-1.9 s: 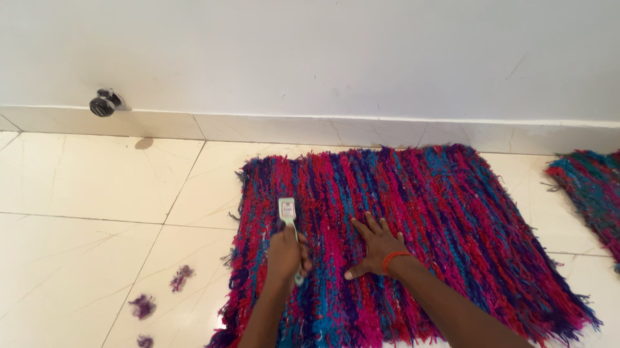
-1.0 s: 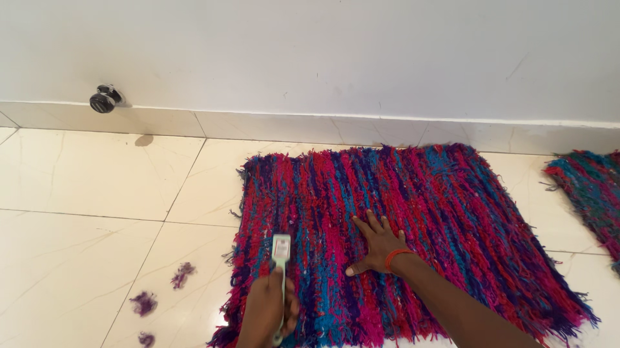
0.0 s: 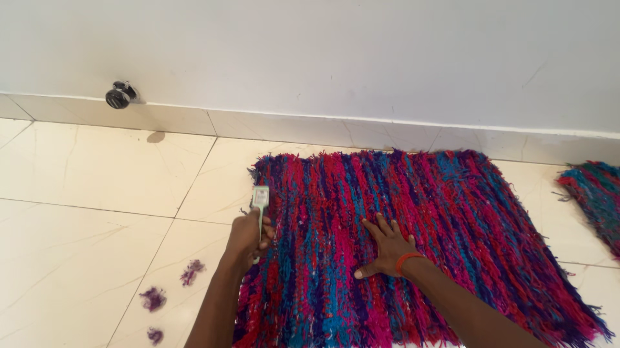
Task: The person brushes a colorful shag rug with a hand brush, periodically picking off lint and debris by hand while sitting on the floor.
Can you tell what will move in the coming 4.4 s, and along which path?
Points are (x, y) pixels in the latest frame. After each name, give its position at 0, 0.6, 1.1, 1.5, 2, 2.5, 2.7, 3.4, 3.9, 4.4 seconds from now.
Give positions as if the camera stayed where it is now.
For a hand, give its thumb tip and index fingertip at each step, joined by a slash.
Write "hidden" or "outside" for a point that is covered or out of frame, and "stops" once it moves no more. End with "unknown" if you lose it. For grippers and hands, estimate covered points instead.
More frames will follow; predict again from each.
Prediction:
pale green hand brush: (260, 208) (258, 216) (251, 294) (254, 249) (243, 271) (235, 290) (232, 274) (240, 307) (245, 305) (236, 322)
left hand: (256, 208)/(270, 224) (250, 224)/(265, 246) (243, 306)/(256, 335) (246, 257)/(260, 278) (236, 290)/(256, 313) (231, 310)/(252, 340) (229, 289)/(246, 312) (238, 326)/outside (240, 334)/outside outside
right hand: (357, 281)/(364, 219) (356, 281)/(364, 219) (355, 279)/(364, 218) (354, 278)/(363, 218) (305, 266)/(310, 223) (272, 280)/(285, 239) (273, 280)/(285, 239) (272, 281)/(279, 241) (264, 300)/(278, 242) (262, 301)/(277, 242)

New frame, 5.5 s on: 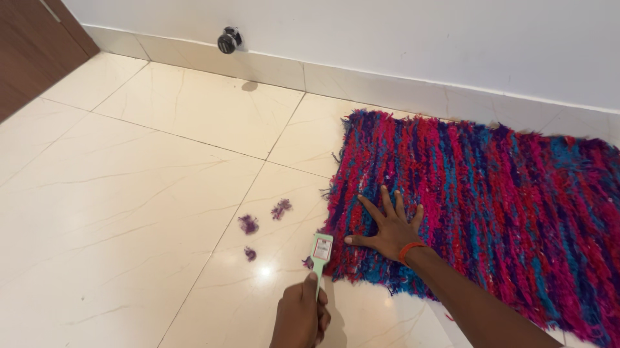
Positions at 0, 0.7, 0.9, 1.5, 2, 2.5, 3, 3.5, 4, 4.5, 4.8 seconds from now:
pale green hand brush: (320, 257) (327, 260) (332, 225) (326, 266) (339, 219) (344, 194) (336, 274) (377, 210) (380, 219) (383, 210) (382, 266)
left hand: (312, 272)/(323, 303) (320, 277)/(332, 310) (326, 247)/(338, 279) (318, 291)/(329, 327) (333, 230)/(343, 259) (337, 200)/(348, 225) (323, 292)/(335, 323) (375, 238)/(390, 255) (359, 270)/(340, 222) (340, 256)/(341, 222) (340, 255)/(340, 221)
right hand: (345, 245)/(361, 197) (346, 244)/(360, 196) (346, 244)/(360, 196) (346, 243)/(360, 196) (348, 244)/(362, 196) (349, 244)/(363, 196) (349, 244)/(361, 197) (386, 233)/(381, 255) (400, 227)/(400, 245) (400, 215)/(403, 233) (405, 268)/(409, 280)

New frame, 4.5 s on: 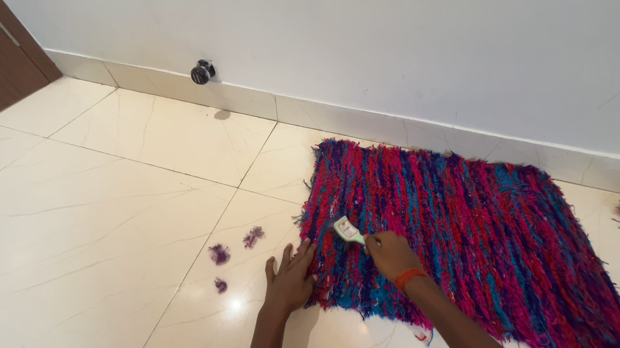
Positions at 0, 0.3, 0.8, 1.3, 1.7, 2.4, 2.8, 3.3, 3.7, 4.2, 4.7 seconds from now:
pale green hand brush: (351, 233) (351, 287) (362, 258) (369, 237) (384, 256) (391, 255) (393, 288) (375, 264) (389, 281) (384, 329) (386, 321)
left hand: (312, 280)/(312, 245) (312, 278)/(311, 245) (330, 279)/(319, 245) (339, 278)/(316, 245) (344, 278)/(323, 244) (351, 285)/(337, 248) (352, 285)/(338, 247) (346, 281)/(337, 247) stops
right hand: (366, 238)/(370, 255) (372, 289)/(376, 300) (374, 268)/(380, 272) (382, 241)/(389, 254) (400, 272)/(402, 285) (406, 271)/(407, 261) (407, 313)/(401, 299) (387, 284)/(382, 270) (410, 304)/(401, 286) (407, 342)/(396, 324) (405, 338)/(395, 317)

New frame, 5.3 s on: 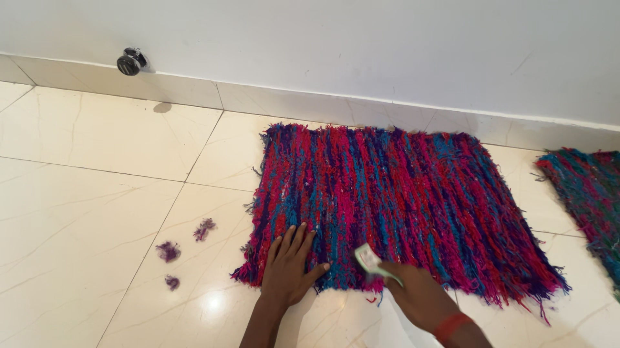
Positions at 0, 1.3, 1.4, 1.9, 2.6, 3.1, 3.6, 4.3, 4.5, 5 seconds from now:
pale green hand brush: (372, 263) (414, 279) (413, 274) (412, 269) (355, 237) (308, 195) (288, 199) (286, 249) (296, 287) (288, 283)
left hand: (329, 264)/(310, 230) (330, 266)/(310, 229) (330, 266)/(310, 229) (330, 272)/(312, 232) (300, 251)/(291, 220) (299, 260)/(293, 225) (260, 237)/(270, 224) (250, 234)/(269, 222) (252, 236)/(269, 223) (257, 229)/(268, 226)
right hand: (386, 279)/(378, 262) (431, 291)/(423, 276) (433, 284)/(424, 268) (432, 274)/(425, 264) (375, 240)/(369, 238) (319, 204)/(314, 194) (302, 205)/(300, 199) (302, 265)/(298, 258) (312, 297)/(300, 288) (306, 296)/(293, 282)

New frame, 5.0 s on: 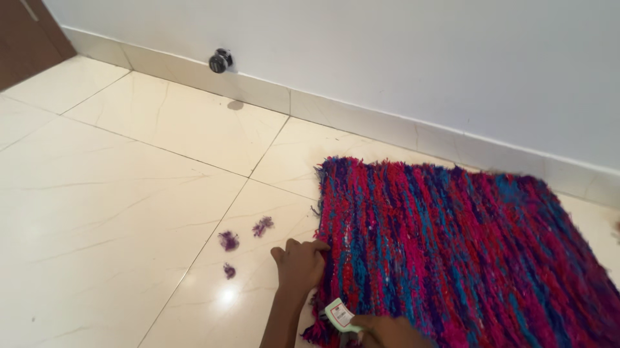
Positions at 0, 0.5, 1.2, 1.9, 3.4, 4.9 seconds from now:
pale green hand brush: (342, 318) (341, 310) (356, 315) (340, 311) outside (351, 327)
left hand: (316, 253)/(326, 251) (320, 244)/(318, 233) (334, 278)/(329, 238) (334, 267)/(330, 237) (329, 257)/(325, 237) (322, 288)/(323, 274)
right hand: (362, 337)/(347, 317) (359, 328)/(352, 315) (380, 334)/(368, 315) (362, 338)/(353, 319) outside outside/(360, 327)

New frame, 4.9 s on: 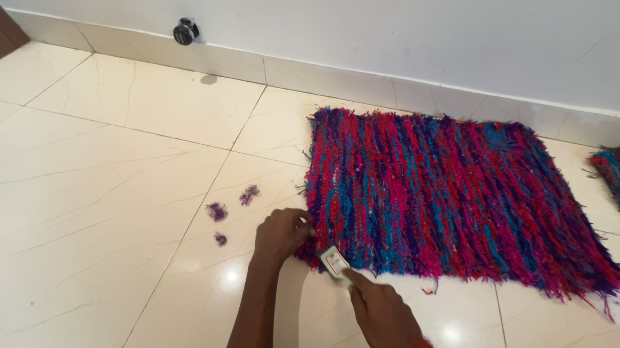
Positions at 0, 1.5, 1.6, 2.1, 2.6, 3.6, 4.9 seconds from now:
pale green hand brush: (337, 266) (302, 284) (310, 290) (350, 263) (365, 250) (362, 247) (371, 260)
left hand: (310, 237)/(310, 225) (306, 218)/(309, 226) (311, 221)/(311, 223) (319, 249)/(314, 226) (329, 253)/(326, 216) (332, 240)/(326, 212) (336, 243)/(325, 211)
right hand: (353, 289)/(346, 266) (321, 303)/(314, 286) (333, 308)/(320, 290) (376, 291)/(369, 273) (377, 268)/(371, 252) (375, 268)/(370, 252) (389, 280)/(382, 267)

